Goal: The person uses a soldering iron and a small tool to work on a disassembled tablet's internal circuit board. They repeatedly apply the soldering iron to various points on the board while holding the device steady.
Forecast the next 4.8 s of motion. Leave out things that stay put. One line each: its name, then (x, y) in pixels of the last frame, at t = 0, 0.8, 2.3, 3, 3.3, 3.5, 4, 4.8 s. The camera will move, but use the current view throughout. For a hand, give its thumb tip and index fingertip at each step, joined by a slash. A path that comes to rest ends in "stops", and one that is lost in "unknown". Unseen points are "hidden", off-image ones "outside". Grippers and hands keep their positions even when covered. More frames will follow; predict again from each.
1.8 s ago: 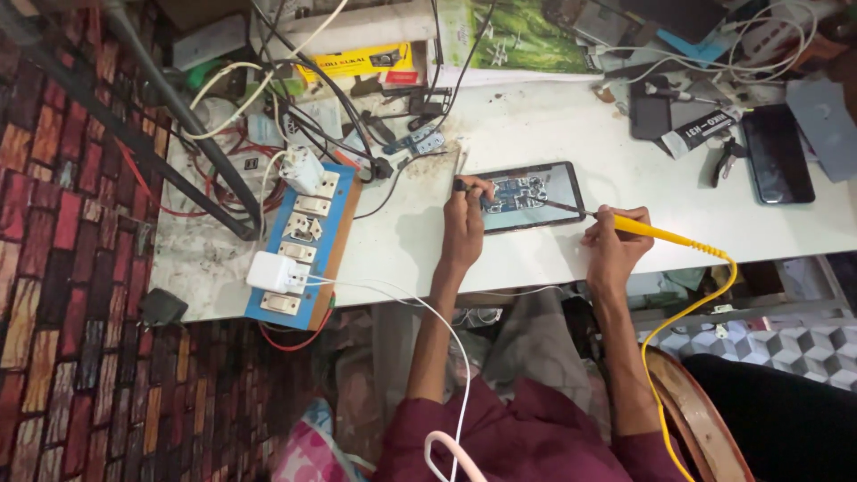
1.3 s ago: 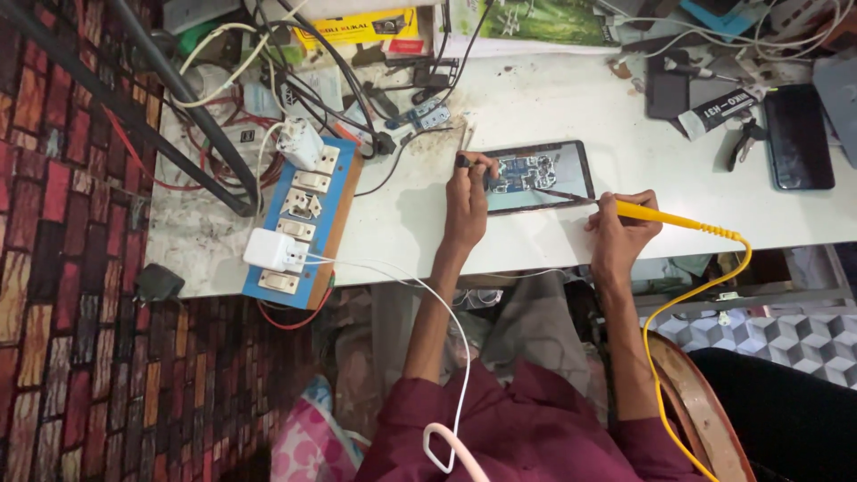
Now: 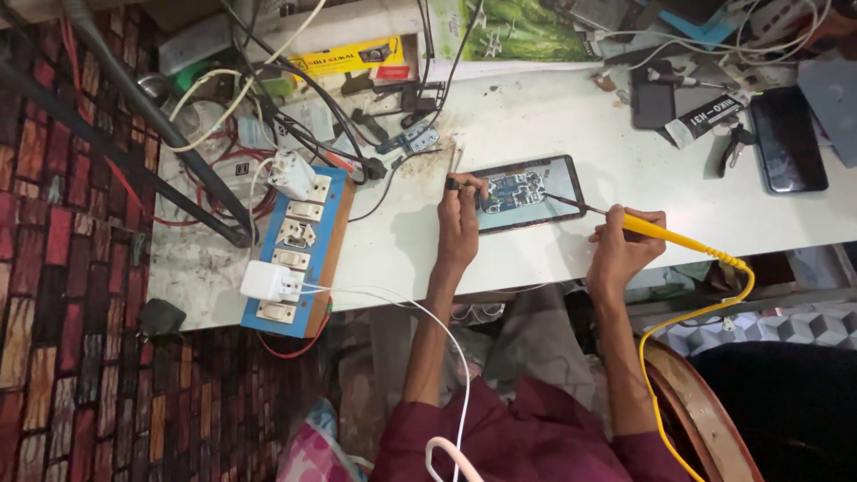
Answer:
right hand: (617, 205)/(629, 215) (609, 207)/(622, 219) (618, 191)/(619, 194) (593, 190)/(599, 195) (591, 192)/(599, 197) (592, 191)/(599, 197) (588, 191)/(598, 197) (599, 193)/(610, 201)

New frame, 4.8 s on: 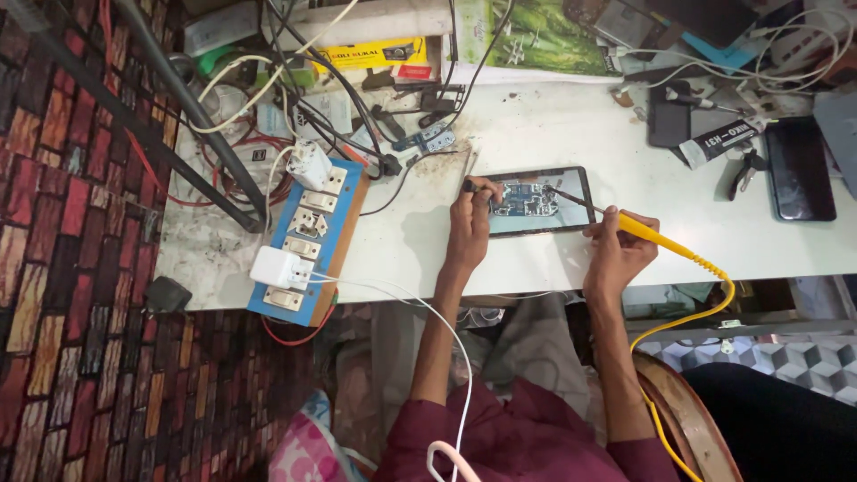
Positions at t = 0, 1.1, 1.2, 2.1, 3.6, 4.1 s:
right hand: (611, 208)/(621, 216) (625, 210)/(630, 218) (626, 212)/(630, 219) (632, 205)/(630, 213) (623, 206)/(625, 214) (609, 202)/(612, 210)

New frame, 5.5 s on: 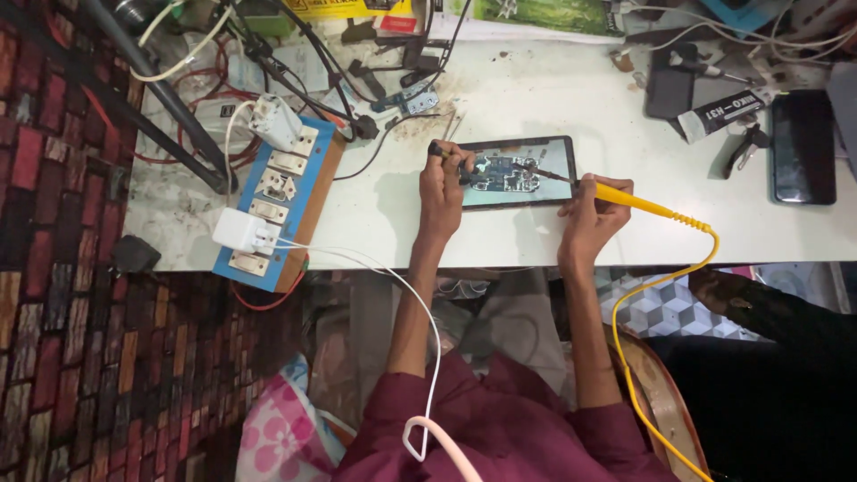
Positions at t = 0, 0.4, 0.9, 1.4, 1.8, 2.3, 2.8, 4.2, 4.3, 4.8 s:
left hand: (456, 152)/(461, 158) (458, 152)/(464, 158) (460, 157)/(467, 164) (467, 159)/(476, 168) (465, 152)/(477, 159) (457, 141)/(475, 149) (467, 134)/(478, 144) (455, 143)/(469, 135) (461, 142)/(474, 138) (465, 138)/(476, 140)

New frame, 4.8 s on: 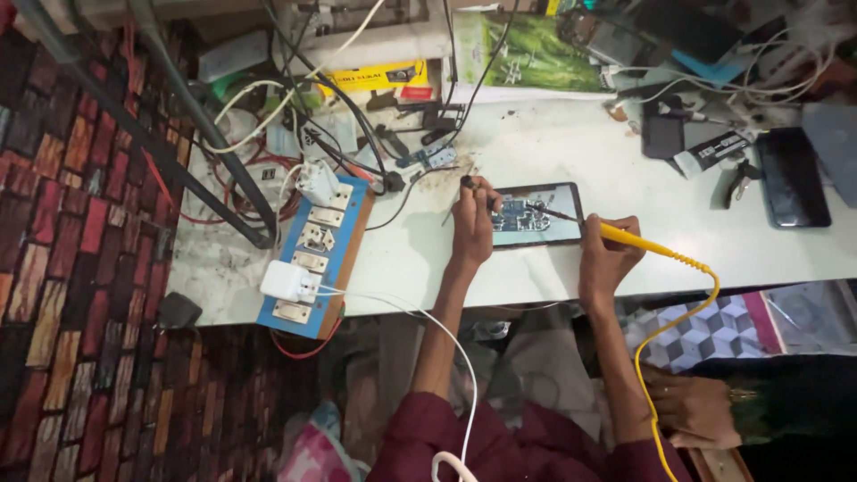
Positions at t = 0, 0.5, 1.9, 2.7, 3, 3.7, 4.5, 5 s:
left hand: (481, 187)/(490, 189) (475, 191)/(485, 189) (458, 204)/(467, 205) (459, 202)/(469, 204) (458, 202)/(468, 203) (458, 202)/(468, 205) (449, 214)/(457, 210) (445, 209)/(453, 206)
right hand: (591, 216)/(604, 231) (605, 212)/(611, 223) (587, 211)/(594, 221) (585, 209)/(593, 217) (584, 209)/(594, 217) (594, 208)/(597, 215) (580, 208)/(588, 218) (579, 210)/(587, 219)

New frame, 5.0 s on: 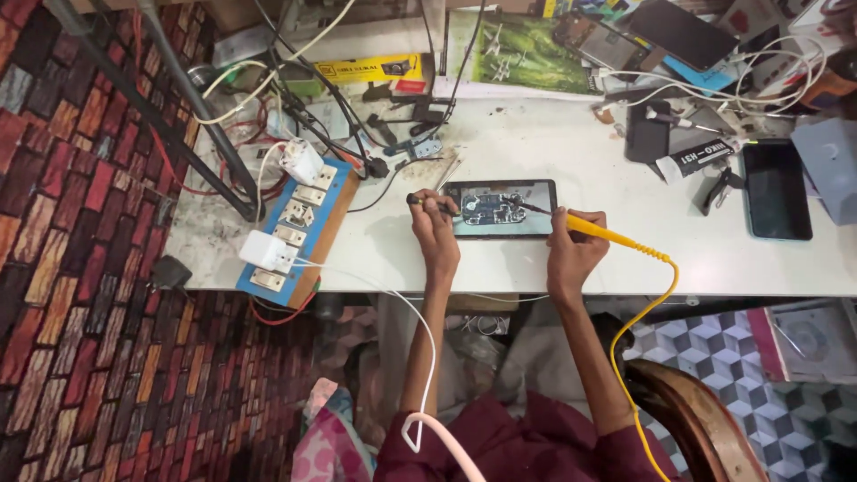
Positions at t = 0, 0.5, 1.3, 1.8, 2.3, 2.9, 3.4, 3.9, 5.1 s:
left hand: (429, 199)/(438, 198) (441, 198)/(451, 198) (448, 204)/(458, 207) (446, 205)/(456, 212) (446, 199)/(457, 202) (454, 199)/(465, 201) (453, 198)/(463, 202) (452, 201)/(461, 203) (450, 204)/(459, 209)

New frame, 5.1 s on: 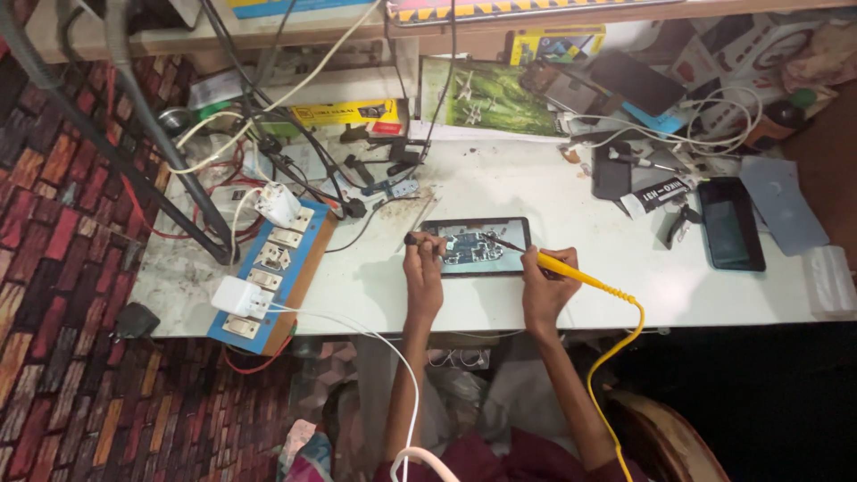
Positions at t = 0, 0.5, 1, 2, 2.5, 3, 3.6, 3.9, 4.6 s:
right hand: (530, 248)/(542, 257) (519, 237)/(530, 250) (492, 258)/(497, 256) (558, 240)/(568, 247) (572, 246)/(581, 246) (577, 248)/(582, 247) (574, 248)/(578, 247) (572, 248)/(576, 246) (561, 249)/(568, 244)

